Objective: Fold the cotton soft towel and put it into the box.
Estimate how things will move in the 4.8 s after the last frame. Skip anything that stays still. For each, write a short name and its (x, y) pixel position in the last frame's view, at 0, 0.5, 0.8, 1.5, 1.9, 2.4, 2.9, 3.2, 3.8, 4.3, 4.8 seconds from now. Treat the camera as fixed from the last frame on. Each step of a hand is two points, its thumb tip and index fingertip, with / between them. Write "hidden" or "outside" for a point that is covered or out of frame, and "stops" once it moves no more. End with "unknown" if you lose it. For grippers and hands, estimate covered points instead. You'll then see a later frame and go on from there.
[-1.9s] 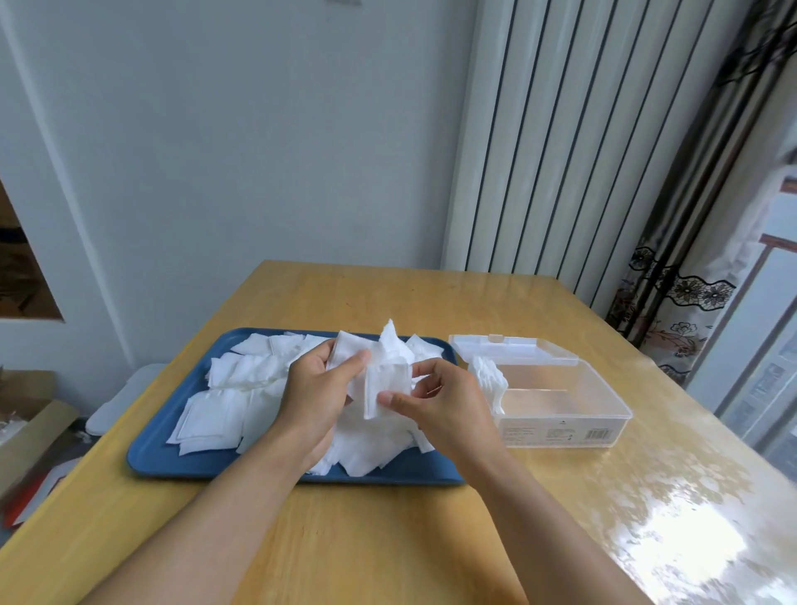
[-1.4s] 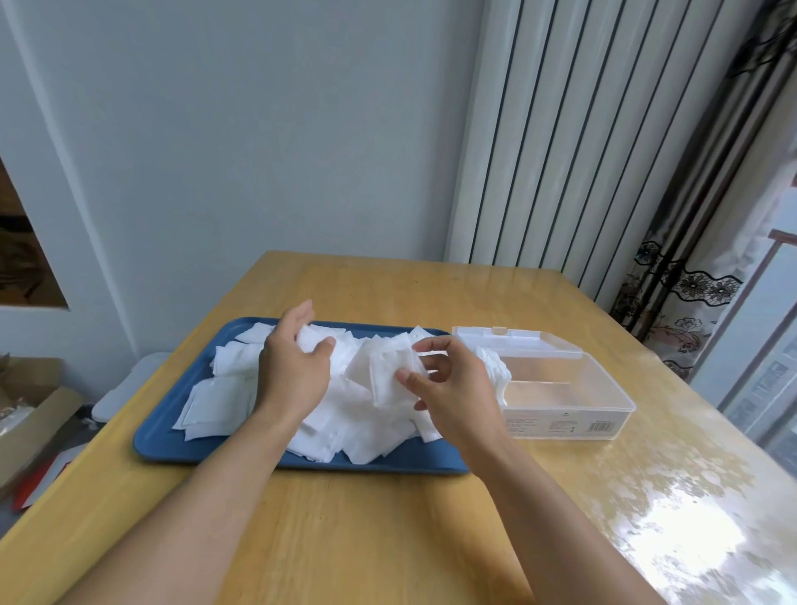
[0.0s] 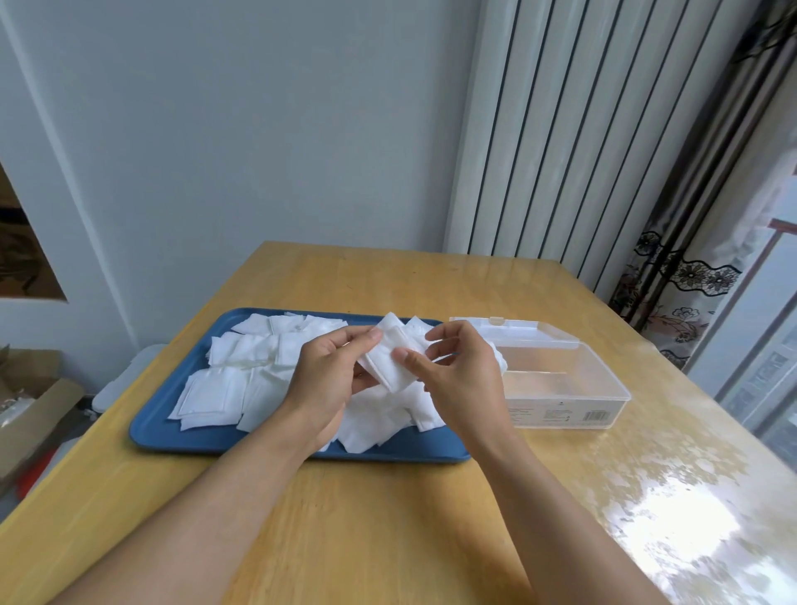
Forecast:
white cotton pad stack: (392, 357) (381, 349) (390, 353) (397, 337) (388, 347) (394, 352) (387, 346) (383, 346) (402, 348) (406, 353) (538, 338)
left hand: (379, 337)/(390, 344) (346, 329)/(352, 331) (369, 339)/(387, 339) (370, 330)/(394, 326) (370, 349)/(391, 336) (386, 317)/(404, 339) (373, 334)/(384, 307) (385, 347)/(374, 308) (370, 332)/(343, 274) (395, 351)/(385, 344) (376, 336)/(375, 333)
right hand: (397, 347)/(427, 337) (397, 351)/(408, 342) (400, 346)/(410, 330) (409, 334)/(421, 341) (398, 343)/(404, 339) (400, 343)/(418, 340) (395, 362)/(403, 356) (400, 354)/(423, 349) (406, 350)/(419, 323) (397, 354)/(415, 334) (559, 329)/(554, 323)

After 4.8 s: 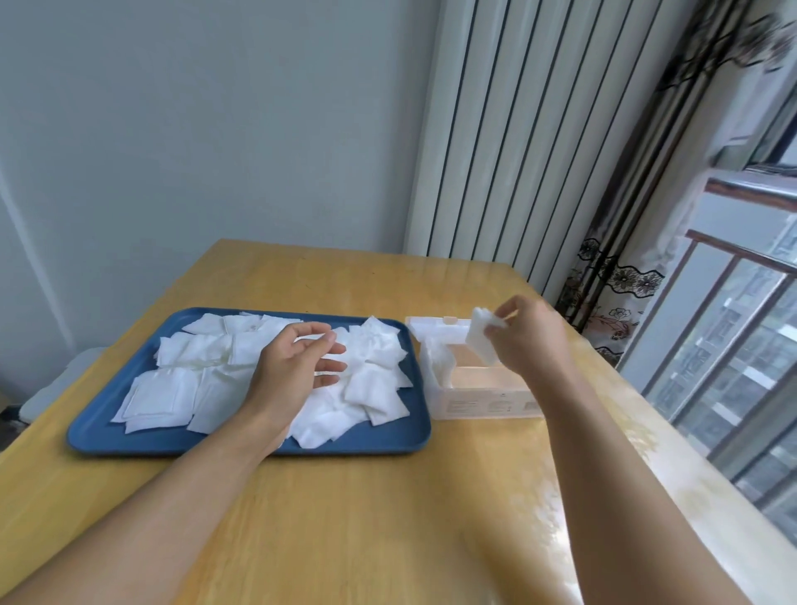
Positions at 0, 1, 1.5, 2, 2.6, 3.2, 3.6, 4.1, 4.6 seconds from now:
white cotton pad stack: (484, 336) (447, 364) hidden hidden hidden hidden hidden hidden hidden
white cotton pad stack: (371, 385) (371, 385) (371, 385) (375, 342) (346, 349) (347, 351) (344, 347) (340, 359) (347, 351)
left hand: (331, 334)/(330, 332) (315, 336)/(316, 328) (293, 353)/(306, 326) (281, 346)/(288, 324) (304, 324)/(303, 320) (321, 336)/(331, 338) (320, 340)/(327, 336) (316, 336)/(337, 348) (352, 345)/(357, 347)
right hand: (502, 327)/(498, 321) (461, 342)/(476, 367) (367, 371)/(355, 352) (388, 328)/(377, 328) (346, 344)/(357, 345) (356, 357)/(376, 348) (352, 356)/(366, 346) (353, 355)/(359, 360) (357, 350)/(365, 363)

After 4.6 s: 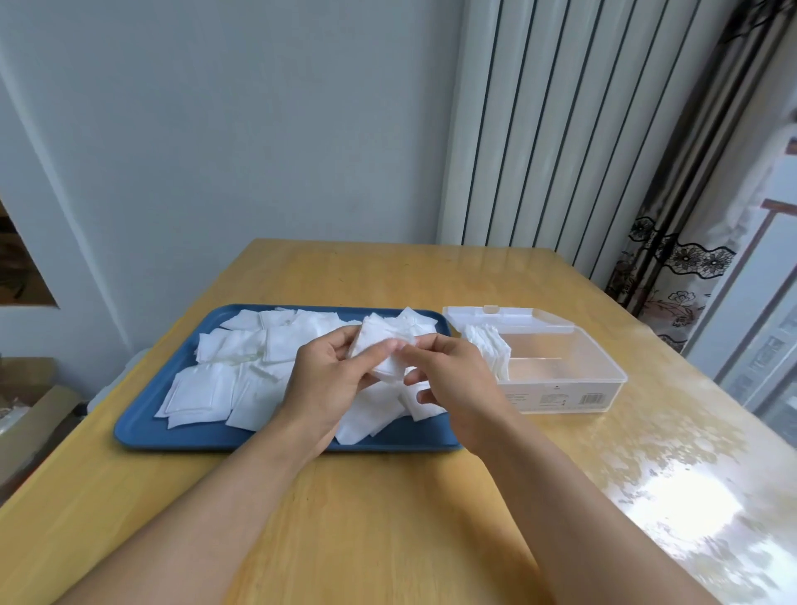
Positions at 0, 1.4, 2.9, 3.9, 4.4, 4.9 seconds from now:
white cotton pad stack: (382, 343) (330, 332) (339, 345) (386, 359) (501, 290) (513, 355)
left hand: (387, 337)/(393, 339) (335, 316)/(347, 321) (345, 324)/(358, 325) (389, 362)/(363, 315) (367, 347)/(366, 326) (360, 346)/(363, 324)
right hand: (393, 342)/(402, 356) (386, 345)/(392, 320) (394, 339)/(398, 347) (387, 337)/(400, 355) (505, 284)/(507, 276) (531, 350)/(541, 357)

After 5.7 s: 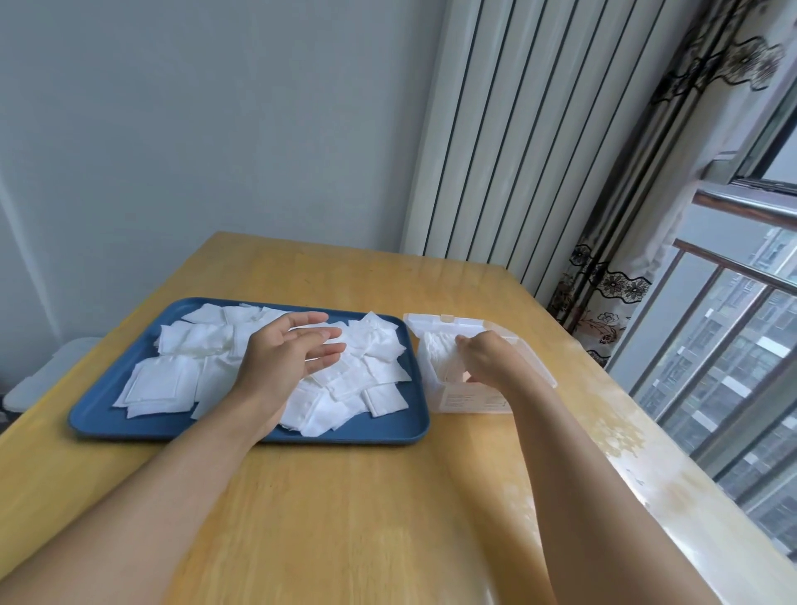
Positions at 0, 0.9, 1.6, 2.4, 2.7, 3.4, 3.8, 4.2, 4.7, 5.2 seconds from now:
white cotton pad stack: hidden hidden (340, 344) (342, 336) (340, 342) (262, 316) (318, 342) (336, 357) (254, 311) (210, 317)
left hand: (323, 335)/(325, 322) (289, 320)/(286, 311) (324, 333)/(323, 333) (324, 336)/(334, 325) (338, 339)/(350, 340) (261, 316)/(267, 306) (310, 343)/(330, 350) (315, 348)/(348, 348) (248, 312)/(256, 301) (208, 330)/(212, 314)
right hand: (463, 335)/(465, 363) (345, 377)/(316, 357) (380, 356)/(365, 365) (345, 338)/(351, 350) (344, 340)/(355, 347) (304, 385)/(316, 387) (324, 359)/(336, 343) (341, 344)/(355, 337) (347, 341)/(355, 325) (288, 359)/(246, 328)

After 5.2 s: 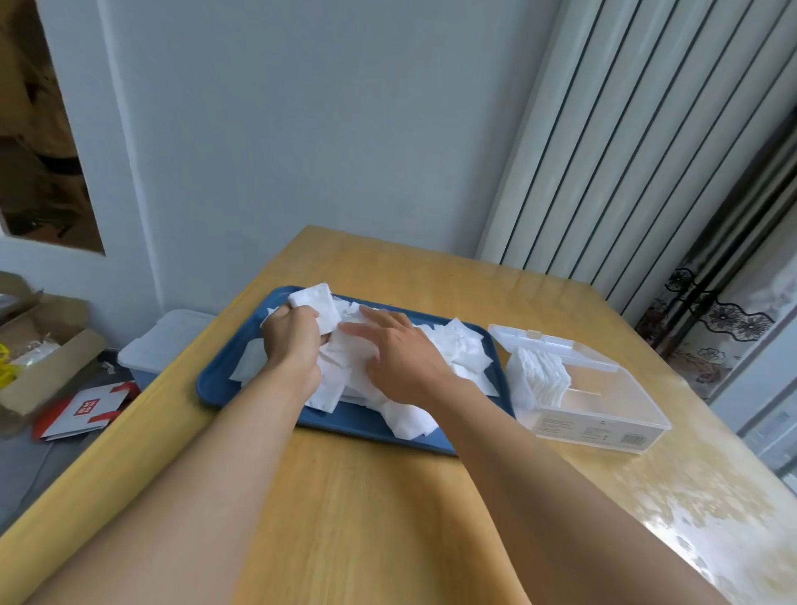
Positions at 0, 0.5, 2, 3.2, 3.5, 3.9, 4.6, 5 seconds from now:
white cotton pad stack: (315, 307) (317, 304) (427, 343) (431, 355) (433, 350) (440, 351) (515, 325) (598, 377)
left hand: (311, 319)/(318, 304) (315, 318)/(322, 300) (426, 324)/(429, 338) (415, 332)/(429, 341) (413, 347)/(437, 341) (440, 358)/(449, 357) (418, 377)/(432, 296) (432, 378)/(446, 324)
right hand: (380, 356)/(344, 321) (420, 307)/(421, 297) (452, 346)/(459, 352) (447, 355)/(461, 374) (445, 352)/(442, 358) (452, 351)/(465, 356) (524, 320)/(520, 321) (620, 380)/(617, 380)

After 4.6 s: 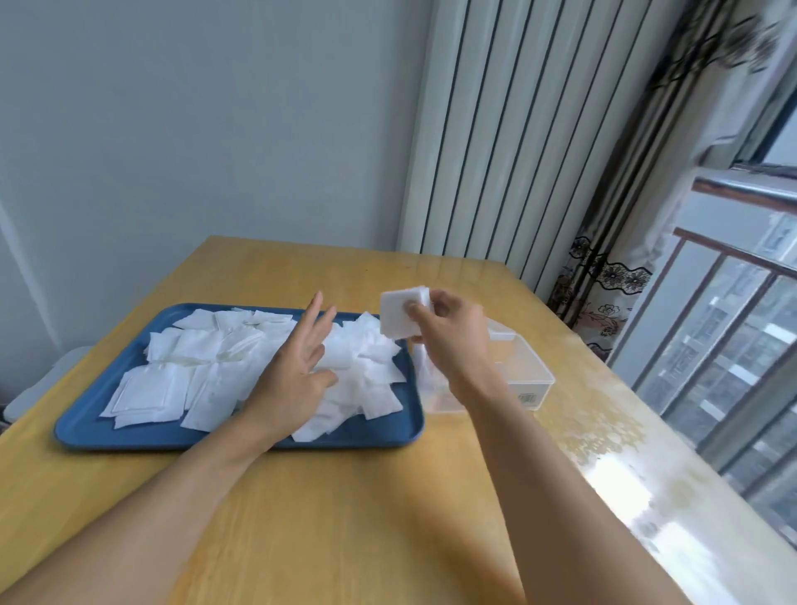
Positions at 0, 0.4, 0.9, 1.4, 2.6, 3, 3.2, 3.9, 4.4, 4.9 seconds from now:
white cotton pad stack: (403, 312) (496, 348) (463, 353) (459, 352) hidden hidden hidden hidden hidden hidden
white cotton pad stack: hidden hidden (339, 351) (339, 351) (363, 319) (365, 330) (384, 325) (348, 335) stops
left hand: (319, 378)/(321, 294) (335, 377)/(343, 320) (316, 367)/(323, 315) (294, 351)/(305, 314) (318, 335)/(318, 311) (331, 350)/(333, 340) (293, 328)/(294, 326) (312, 334)/(328, 341) (324, 349)/(326, 342) (327, 353)/(338, 338)
right hand: (412, 306)/(407, 307) (515, 347)/(513, 348) (472, 326)/(473, 347) (469, 326)/(489, 349) (359, 331)/(345, 324) (364, 333)/(369, 322) (379, 328)/(384, 317) (352, 329)/(365, 332) (381, 314)/(393, 348) (356, 332)/(367, 330)

